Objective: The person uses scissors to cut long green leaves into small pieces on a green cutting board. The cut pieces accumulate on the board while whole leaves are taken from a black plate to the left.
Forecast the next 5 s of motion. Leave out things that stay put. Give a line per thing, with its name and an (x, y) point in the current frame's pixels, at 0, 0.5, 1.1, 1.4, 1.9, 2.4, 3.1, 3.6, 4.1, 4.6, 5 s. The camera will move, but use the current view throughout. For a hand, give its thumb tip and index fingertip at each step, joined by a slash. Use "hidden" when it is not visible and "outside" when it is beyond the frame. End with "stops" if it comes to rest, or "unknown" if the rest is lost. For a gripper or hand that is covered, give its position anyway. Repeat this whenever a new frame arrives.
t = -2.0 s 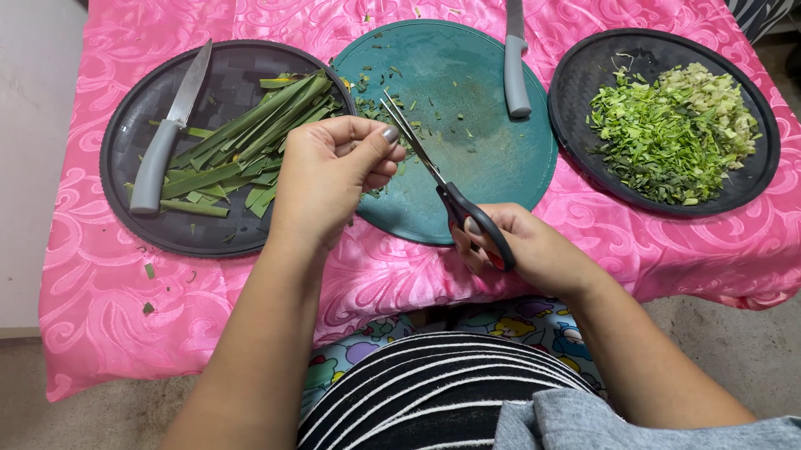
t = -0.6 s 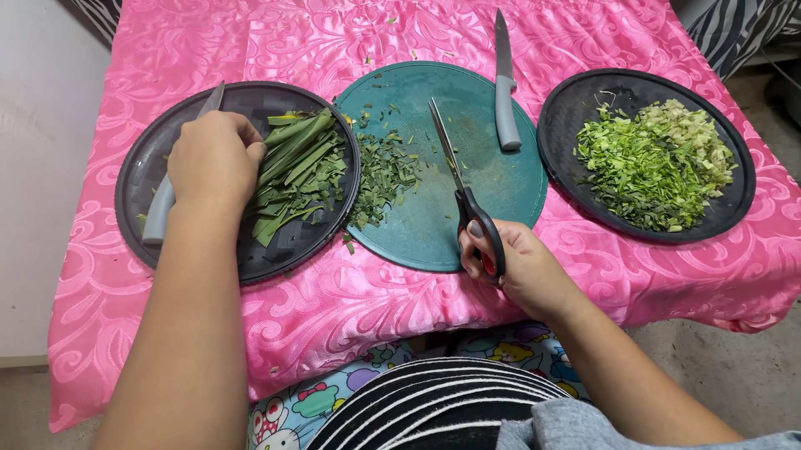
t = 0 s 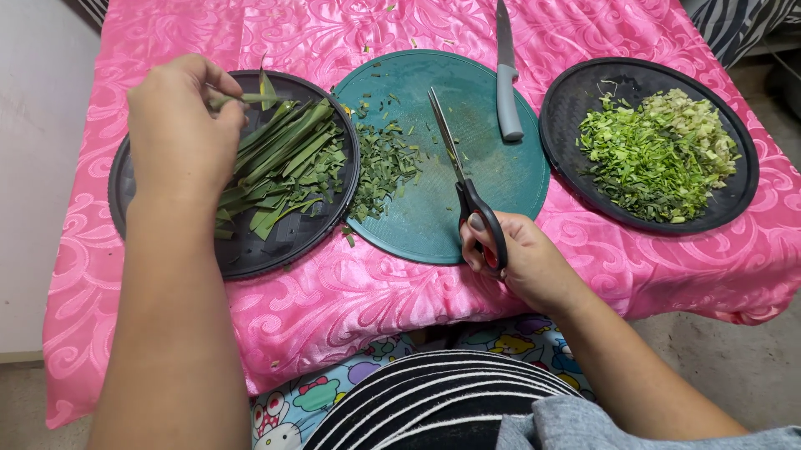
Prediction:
long dark green leaf: hidden hidden (336, 101) (372, 146) (359, 137) (356, 133) (377, 154) (373, 150) (359, 141) (366, 144) (375, 156)
left hand: (229, 102)/(229, 95) (220, 144)/(205, 138) (322, 111)/(321, 111) (366, 152)/(364, 146) (350, 145)/(348, 142) (346, 140)/(341, 137) (370, 155)/(372, 150) (363, 152)/(365, 144) (352, 143)/(353, 137) (358, 143)/(358, 137) (377, 158)/(379, 152)
right hand: (475, 221)/(469, 250) (475, 218)/(467, 245) (489, 234)/(458, 255) (490, 212)/(466, 243) (482, 220)/(467, 248) (483, 221)/(462, 247) (472, 222)/(466, 252) (482, 221)/(462, 250) (483, 223)/(461, 255) (475, 229)/(463, 258) (472, 233)/(464, 259)

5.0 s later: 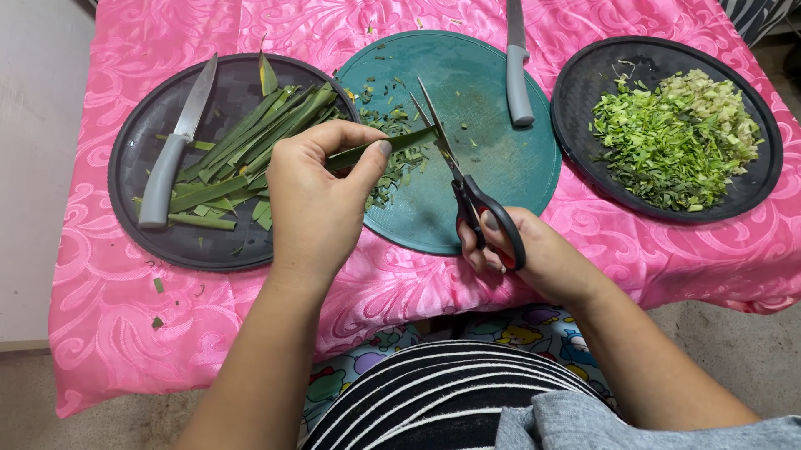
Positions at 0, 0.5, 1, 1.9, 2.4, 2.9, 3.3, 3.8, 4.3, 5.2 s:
black and red scissors: (458, 177) (456, 181) (455, 184) (453, 182) (454, 185) (453, 185) (448, 186) (448, 188) (450, 190) (490, 165)
long dark green leaf: (379, 145) (376, 142) (363, 137) (382, 152) (377, 140) (368, 134) (375, 146) (369, 154) (370, 150) (432, 214)
left hand: (381, 147)/(383, 141) (378, 144)/(380, 138) (371, 137)/(374, 135) (397, 149)/(401, 149) (387, 139)/(391, 136) (381, 131)/(383, 128) (391, 140)/(395, 137) (403, 145)/(406, 146) (402, 140)/(405, 141) (462, 219)/(463, 222)
right hand: (478, 225)/(469, 252) (476, 226)/(465, 252) (477, 229)/(465, 252) (473, 227)/(467, 253) (477, 228)/(470, 254) (475, 230)/(468, 252) (469, 230)/(474, 256) (472, 231)/(475, 259) (470, 235)/(463, 257) (480, 216)/(471, 224)

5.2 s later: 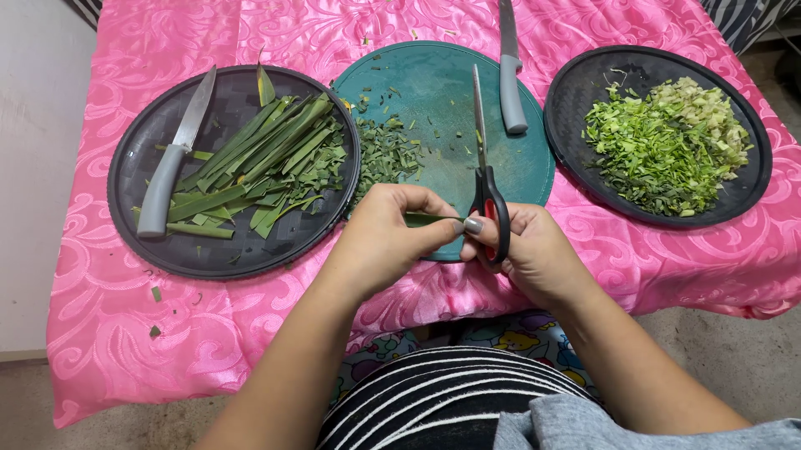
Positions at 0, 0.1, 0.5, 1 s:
black and red scissors: (484, 171) (484, 173) (491, 167) (453, 186)
long dark green leaf: (428, 220) (428, 224) (440, 213) (385, 103)
left hand: (457, 225)/(458, 227) (456, 231)/(456, 232) (426, 213)/(427, 216) (373, 113)/(374, 118)
right hand: (476, 221)/(467, 230) (474, 225)/(466, 235) (477, 218)/(470, 229) (484, 235)/(456, 254)

